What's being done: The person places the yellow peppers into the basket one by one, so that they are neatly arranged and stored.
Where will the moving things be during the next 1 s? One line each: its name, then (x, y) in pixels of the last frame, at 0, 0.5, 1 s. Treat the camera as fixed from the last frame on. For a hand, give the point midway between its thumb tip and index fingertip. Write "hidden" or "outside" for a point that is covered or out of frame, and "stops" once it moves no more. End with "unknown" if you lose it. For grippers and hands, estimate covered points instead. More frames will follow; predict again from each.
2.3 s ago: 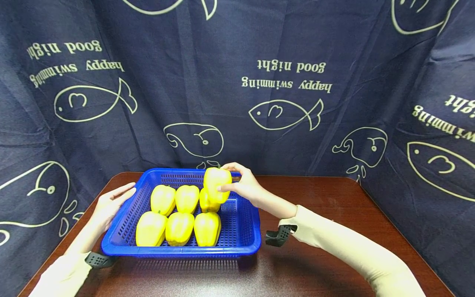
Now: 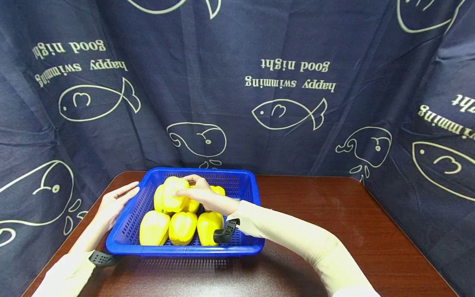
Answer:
right hand: (177, 188) (174, 190) (188, 183)

